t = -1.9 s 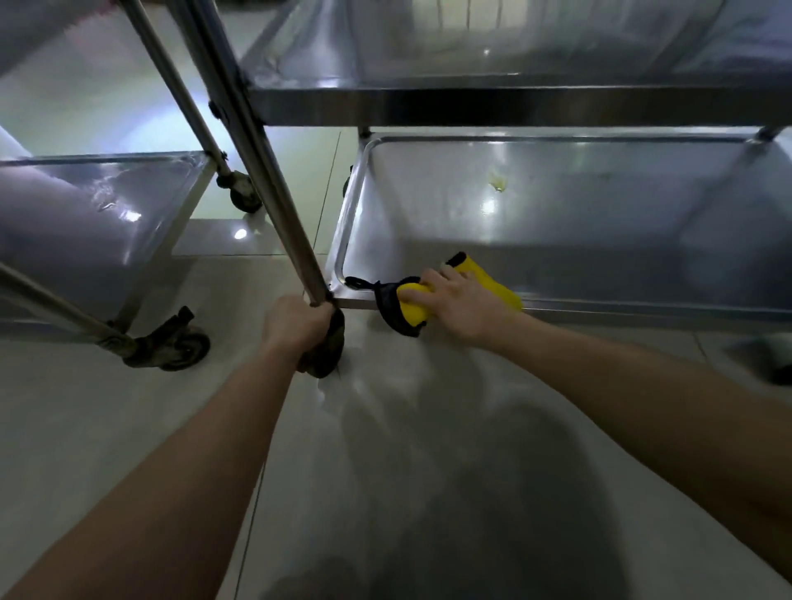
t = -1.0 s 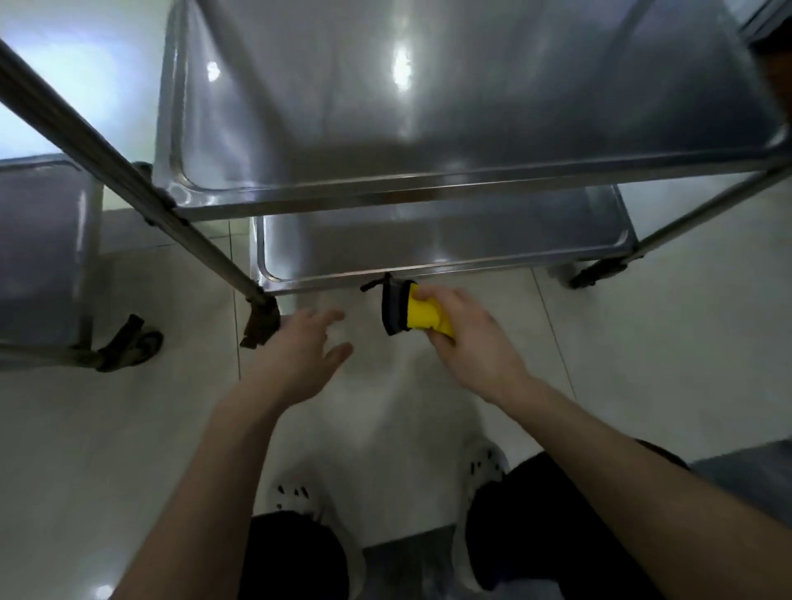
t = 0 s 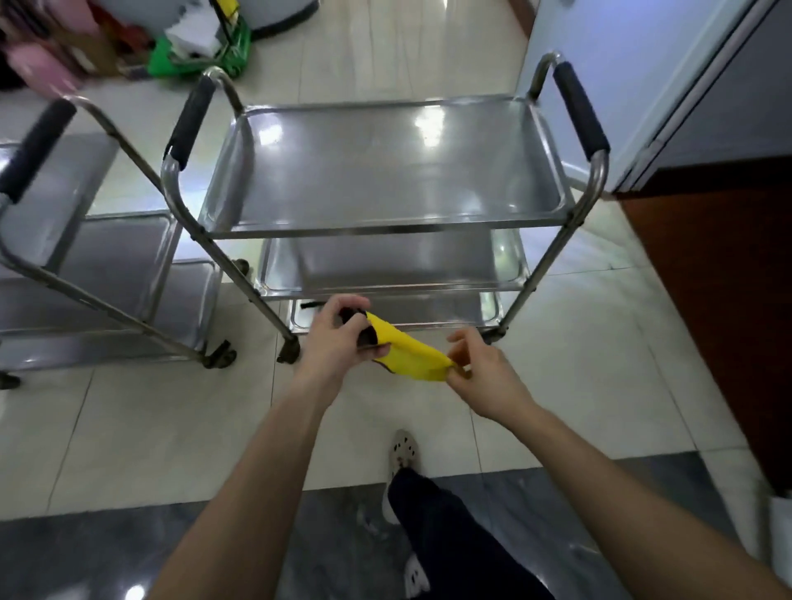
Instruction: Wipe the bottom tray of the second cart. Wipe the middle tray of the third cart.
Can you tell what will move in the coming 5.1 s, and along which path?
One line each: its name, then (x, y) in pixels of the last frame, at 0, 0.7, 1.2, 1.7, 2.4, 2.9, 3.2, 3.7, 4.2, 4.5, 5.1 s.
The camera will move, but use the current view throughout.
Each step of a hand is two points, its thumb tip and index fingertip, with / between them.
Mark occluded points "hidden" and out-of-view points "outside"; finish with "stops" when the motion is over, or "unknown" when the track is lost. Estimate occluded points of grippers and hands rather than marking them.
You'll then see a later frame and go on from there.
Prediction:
yellow cleaning cloth with black trim: (401, 351) (682, 232) (712, 97) (666, 9) outside (388, 29) (393, 47) (417, 131) (420, 208) (430, 245) (429, 246)
left hand: (365, 323)/(366, 309) (639, 214)/(634, 210) (654, 111)/(650, 107) (585, 20)/(579, 20) (436, 44)/(425, 49) (413, 75)/(410, 83) (423, 80)/(423, 99) (440, 142)/(442, 140) (441, 214)/(440, 216) (449, 240)/(452, 247) (482, 225)/(490, 235)
right hand: (446, 375)/(448, 344) (715, 229)/(715, 212) (735, 73)/(737, 59) outside outside (383, 31)/(380, 33) (388, 47)/(390, 47) (400, 124)/(398, 131) (404, 210)/(400, 217) (417, 246)/(414, 255) (445, 238)/(442, 255)

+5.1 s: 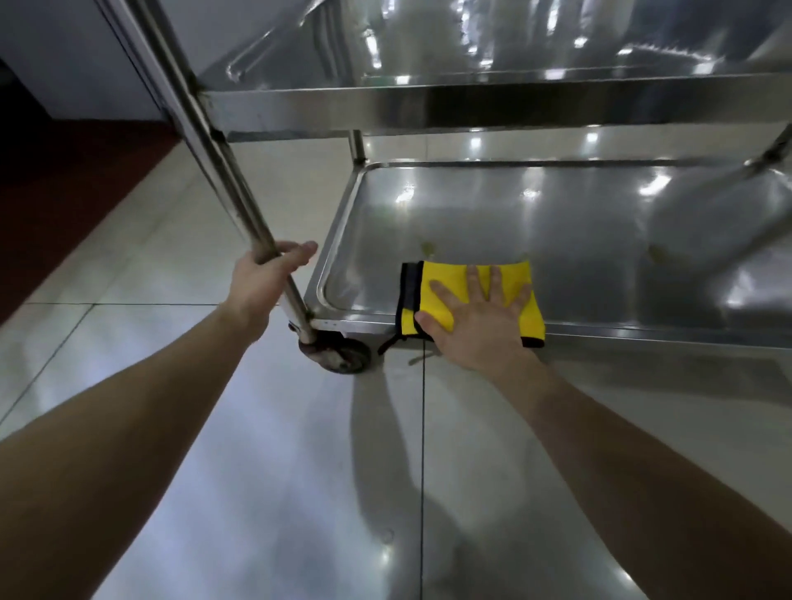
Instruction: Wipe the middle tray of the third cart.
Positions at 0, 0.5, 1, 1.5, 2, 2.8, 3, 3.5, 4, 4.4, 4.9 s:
yellow cleaning cloth with black trim: (470, 302) (482, 248) (375, 276) (527, 275) (436, 225) (498, 277) (524, 246) (369, 253) (499, 284) (522, 281) (551, 265)
left hand: (316, 246)/(301, 258) (306, 260)/(299, 285) (302, 266)/(293, 282) (304, 262)/(302, 282) (304, 269)/(294, 290) (303, 262)/(299, 281) (302, 262)/(300, 282) (299, 266)/(290, 281) (305, 235)/(300, 267) (455, 363)/(423, 319) (498, 336)/(466, 258)
right hand: (420, 312)/(437, 279) (437, 254)/(457, 226) (332, 290)/(343, 261) (483, 282)/(496, 253) (399, 233)/(415, 211) (461, 285)/(467, 254) (484, 251)/(500, 227) (334, 264)/(345, 237) (468, 297)/(461, 266) (492, 297)/(483, 267) (549, 285)/(520, 258)

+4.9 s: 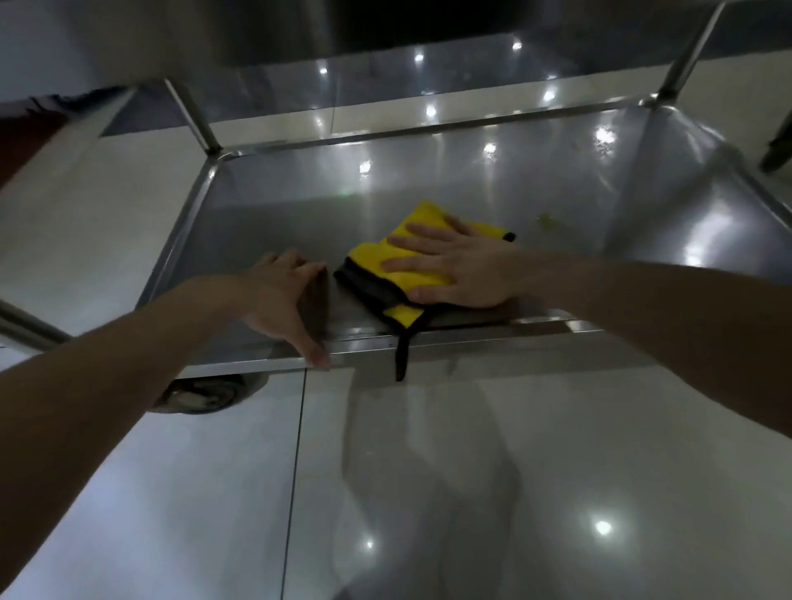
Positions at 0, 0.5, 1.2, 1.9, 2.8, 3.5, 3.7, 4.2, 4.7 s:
yellow cleaning cloth with black trim: (418, 264) (397, 197) (613, 191) (677, 237) (607, 163) (630, 237) (585, 288) (710, 209) (566, 170)
left hand: (337, 369)/(327, 262) (358, 357)/(329, 261) (495, 360)/(453, 258) (497, 360)/(449, 262) (540, 356)/(495, 247) (552, 356)/(500, 247) (534, 360)/(497, 249) (545, 362)/(499, 248) (546, 354)/(502, 242)
right hand: (412, 291)/(388, 257) (359, 212)/(367, 186) (565, 196)/(578, 170) (628, 242)/(634, 210) (568, 162)/(578, 145) (592, 242)/(591, 207) (578, 318)/(547, 285) (672, 216)/(664, 186) (536, 180)/(531, 157)

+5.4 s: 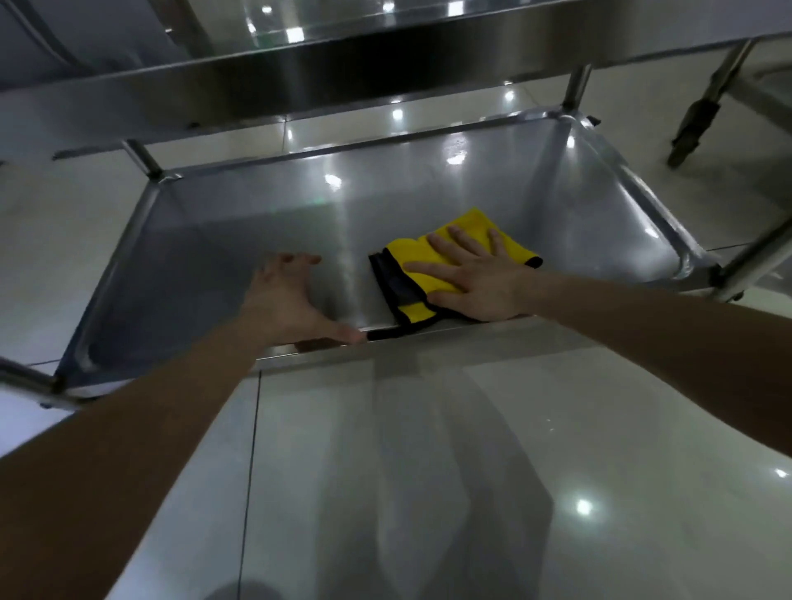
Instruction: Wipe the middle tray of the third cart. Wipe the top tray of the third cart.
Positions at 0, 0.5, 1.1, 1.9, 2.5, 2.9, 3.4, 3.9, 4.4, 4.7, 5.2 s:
yellow cleaning cloth with black trim: (450, 268) (365, 199) (377, 312) (234, 410) hidden hidden hidden hidden hidden hidden hidden
left hand: (372, 345)/(322, 258) (318, 355)/(283, 284) (314, 354)/(274, 322) (146, 362)/(190, 315) unknown
right hand: (429, 294)/(409, 259) (334, 216)/(333, 191) (384, 357)/(348, 321) (304, 436)/(246, 396) unknown

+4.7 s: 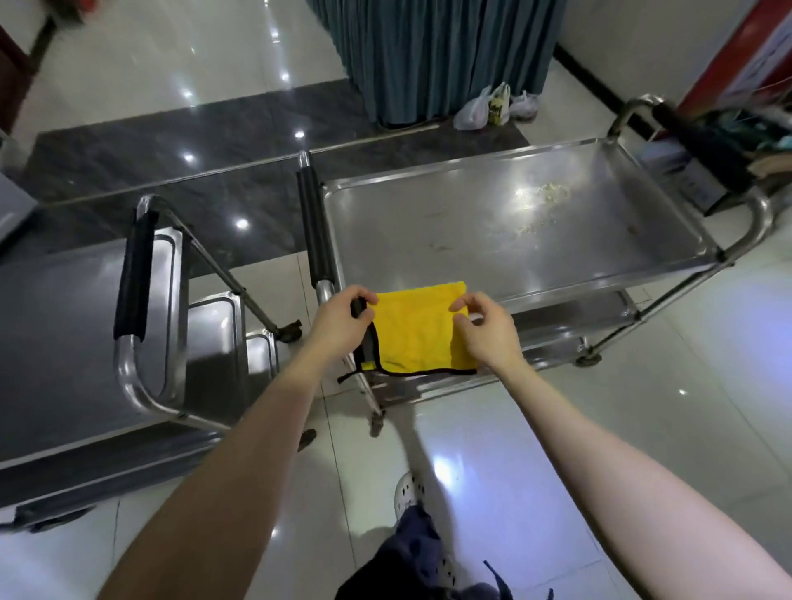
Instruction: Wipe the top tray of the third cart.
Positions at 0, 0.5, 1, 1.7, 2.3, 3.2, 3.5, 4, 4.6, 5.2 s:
yellow cleaning cloth with black trim: (417, 330) (412, 306) (421, 305) (448, 208) (401, 249) (361, 200) (352, 210) (371, 309) (486, 250) (362, 208)
left hand: (370, 308)/(376, 304) (343, 243)/(336, 224) (329, 246)/(314, 215) (323, 241)/(299, 202) (320, 237)/(297, 199) (322, 238)/(298, 200) (319, 237)/(295, 200) (316, 239)/(294, 201) stops
right hand: (459, 317)/(453, 311) (393, 311)/(398, 289) (401, 319)/(400, 290) (428, 213)/(433, 195) (381, 263)/(383, 238) (340, 209)/(342, 194) (329, 223)/(332, 208) (354, 329)/(349, 301) (466, 256)/(471, 233) (346, 221)/(344, 205)

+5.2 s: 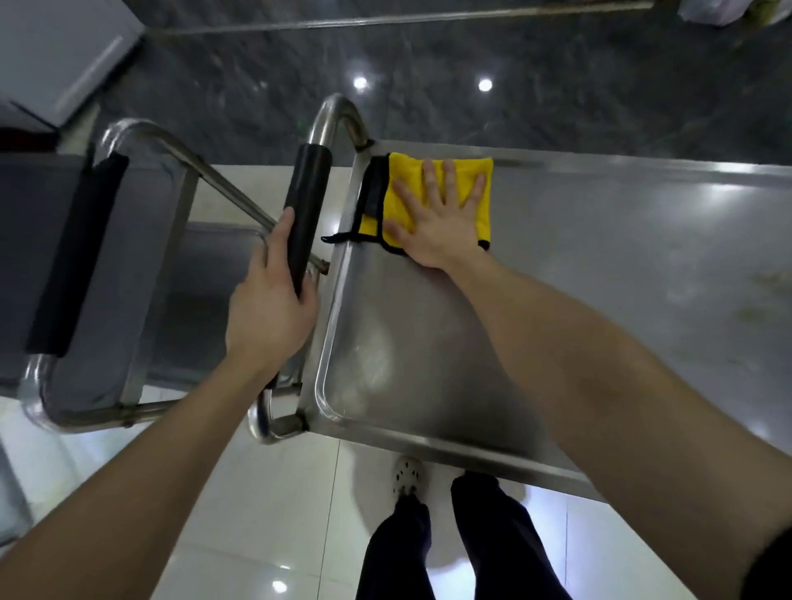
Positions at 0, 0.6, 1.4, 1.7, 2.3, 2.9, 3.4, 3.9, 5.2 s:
yellow cleaning cloth with black trim: (424, 203) (441, 381) (626, 434) (669, 321) (619, 211) (691, 239) outside (624, 330) outside
left hand: (306, 276)/(283, 211) (309, 271)/(282, 206) (514, 385)/(532, 281) (531, 387)/(542, 269) (539, 377)/(551, 258) (535, 374)/(548, 258) (541, 372)/(556, 254) (534, 372)/(551, 254) (692, 400)/(691, 274)
right hand: (389, 223)/(402, 186) (411, 409)/(413, 355) (593, 464)/(592, 403) (656, 361)/(630, 308) (586, 235)/(585, 190) (649, 250)/(676, 209) outside (594, 370)/(589, 317) outside

